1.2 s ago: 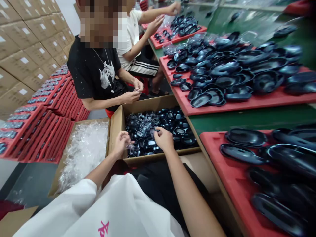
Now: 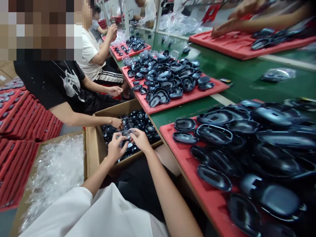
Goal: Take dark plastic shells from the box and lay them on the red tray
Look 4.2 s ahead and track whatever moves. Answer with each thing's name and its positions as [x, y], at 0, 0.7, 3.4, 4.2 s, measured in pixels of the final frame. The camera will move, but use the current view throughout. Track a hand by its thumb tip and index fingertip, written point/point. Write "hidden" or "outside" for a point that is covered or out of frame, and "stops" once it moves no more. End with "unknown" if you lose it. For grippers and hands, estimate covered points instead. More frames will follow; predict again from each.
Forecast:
left hand: [126, 140]/[125, 137] [124, 135]/[123, 133] [140, 134]/[138, 135] [131, 136]/[127, 133]
right hand: [128, 133]/[129, 131] [128, 134]/[131, 140] [136, 127]/[135, 129] [132, 133]/[132, 135]

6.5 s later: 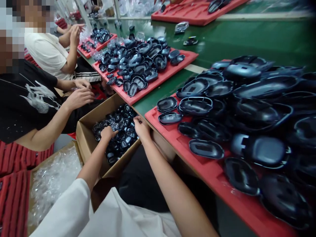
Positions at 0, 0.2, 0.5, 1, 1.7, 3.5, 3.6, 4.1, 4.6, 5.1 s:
left hand: [117, 132]/[111, 131] [118, 131]/[112, 131] [114, 127]/[115, 131] [116, 126]/[114, 126] [119, 129]/[118, 127] [116, 142]/[115, 140] [115, 139]/[114, 139] [118, 136]/[117, 136] [118, 130]/[117, 130] [116, 128]/[115, 127]
right hand: [135, 117]/[133, 119] [133, 118]/[132, 120] [122, 126]/[123, 129] [118, 128]/[123, 131] [121, 129]/[124, 132] [130, 119]/[129, 120] [130, 120]/[129, 121] [125, 129]/[123, 130] [123, 131]/[120, 132] [118, 126]/[123, 132]

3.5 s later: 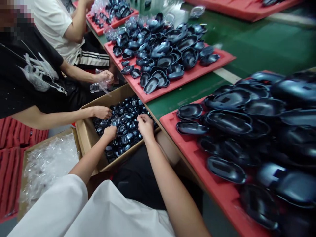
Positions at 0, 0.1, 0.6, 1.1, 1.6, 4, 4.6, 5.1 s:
left hand: [116, 136]/[116, 134] [117, 132]/[115, 133] [122, 132]/[120, 131] [124, 126]/[122, 125] [122, 124]/[120, 122] [129, 152]/[136, 149] [137, 141]/[139, 143] [136, 138]/[136, 138]
right hand: [138, 116]/[136, 116] [137, 117]/[135, 118] [130, 125]/[128, 126] [128, 127]/[126, 128] [125, 123]/[129, 129] [150, 114]/[149, 115] stops

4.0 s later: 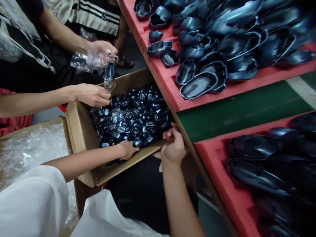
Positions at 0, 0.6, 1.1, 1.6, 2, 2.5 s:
small dark shell in clear bag: hidden hidden [138, 142] [136, 125] [139, 124] [134, 124]
left hand: [129, 156]/[136, 152] [140, 146]/[142, 148] [139, 141]/[139, 142] [136, 120]/[131, 120] [137, 127]/[133, 118] [134, 122]/[134, 116]
right hand: [173, 126]/[170, 125] [174, 124]/[171, 124] [172, 123]/[169, 124] [138, 123]/[136, 123] [141, 126]/[143, 122] [140, 122]/[141, 133]

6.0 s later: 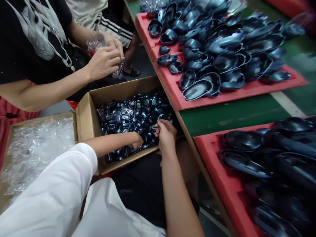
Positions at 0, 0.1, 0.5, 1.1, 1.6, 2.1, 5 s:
right hand: [156, 119]/[158, 122] [156, 118]/[158, 121] [156, 118]/[158, 120] [150, 117]/[150, 122] [154, 119]/[153, 125] [158, 118]/[156, 125] [163, 125]/[155, 132]

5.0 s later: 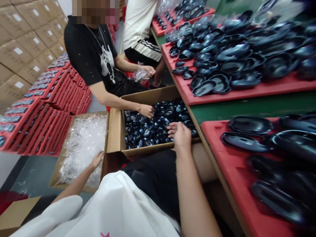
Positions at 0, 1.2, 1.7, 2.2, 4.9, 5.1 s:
small dark shell in clear bag: hidden hidden [153, 125] [159, 121] hidden hidden
small dark shell in clear bag: hidden hidden hidden hidden [163, 126] [160, 116]
left hand: [104, 150]/[104, 151] [139, 125]/[135, 123] [150, 119]/[145, 121] [159, 118]/[158, 111] [163, 121]/[163, 123] [156, 112]/[155, 115]
right hand: [177, 118]/[170, 125] [178, 118]/[172, 124] [156, 124]/[158, 125] [166, 118]/[165, 126] [189, 118]/[185, 123] [158, 118]/[162, 115]

